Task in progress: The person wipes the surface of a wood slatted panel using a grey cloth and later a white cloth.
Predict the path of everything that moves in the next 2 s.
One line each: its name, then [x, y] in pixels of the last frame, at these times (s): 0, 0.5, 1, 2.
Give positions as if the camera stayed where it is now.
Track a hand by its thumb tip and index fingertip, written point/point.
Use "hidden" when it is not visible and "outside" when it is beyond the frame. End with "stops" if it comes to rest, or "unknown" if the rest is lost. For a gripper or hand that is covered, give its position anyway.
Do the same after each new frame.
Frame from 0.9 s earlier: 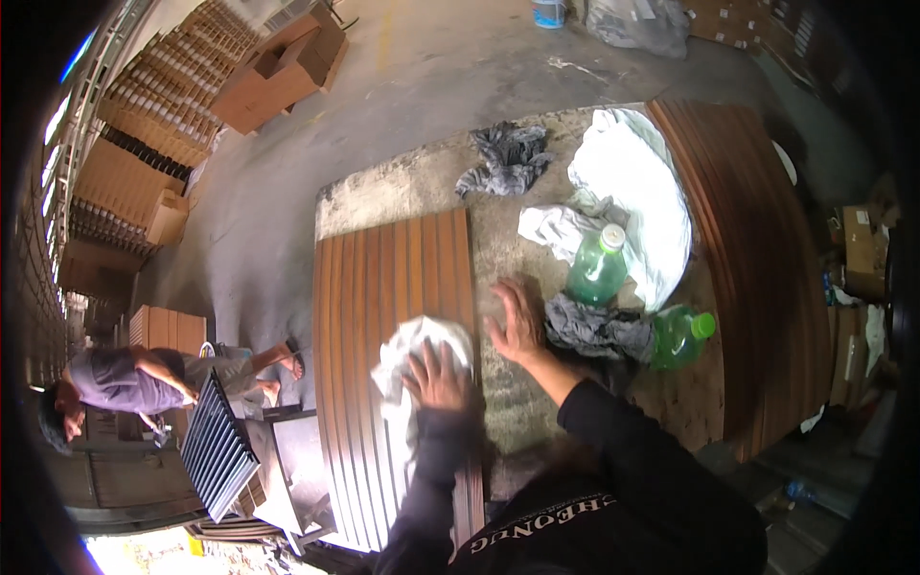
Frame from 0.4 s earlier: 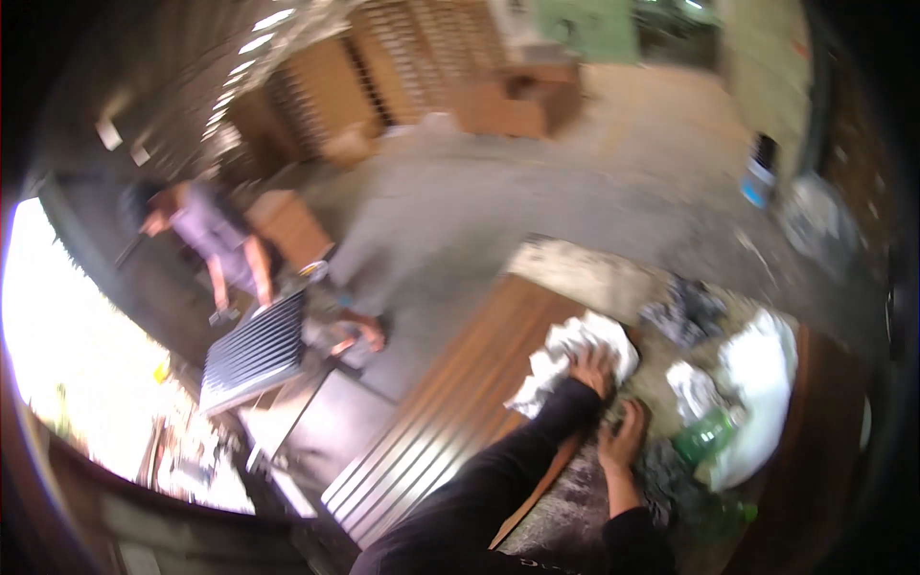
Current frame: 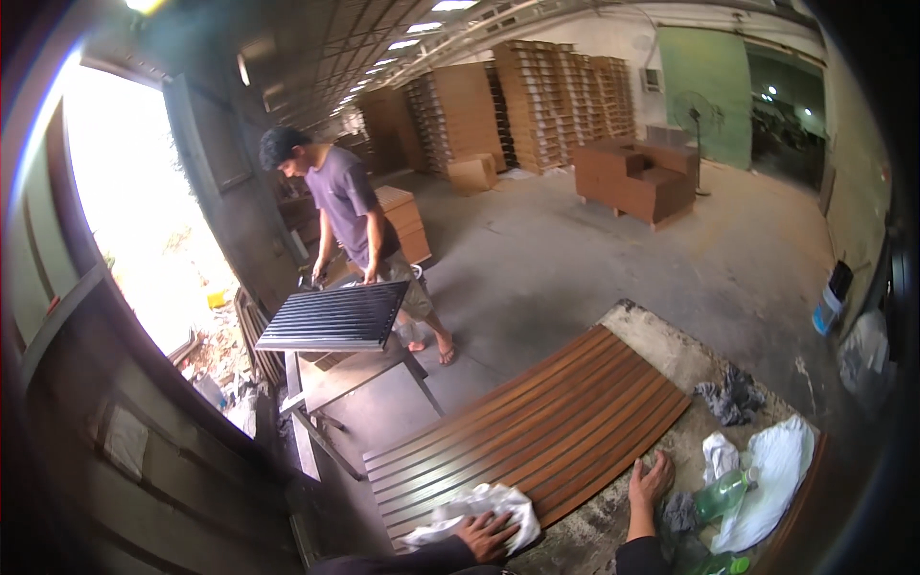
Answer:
crumpled white wiping cloth: [482, 517] [520, 496] [658, 390] [604, 429]
left hand: [505, 550]/[518, 523] [542, 529]/[557, 502] [675, 415]/[682, 391] [616, 451]/[634, 429]
right hand: [642, 461]/[660, 450] [675, 420]/[698, 404] [684, 423]/[703, 407] [678, 416]/[692, 403]

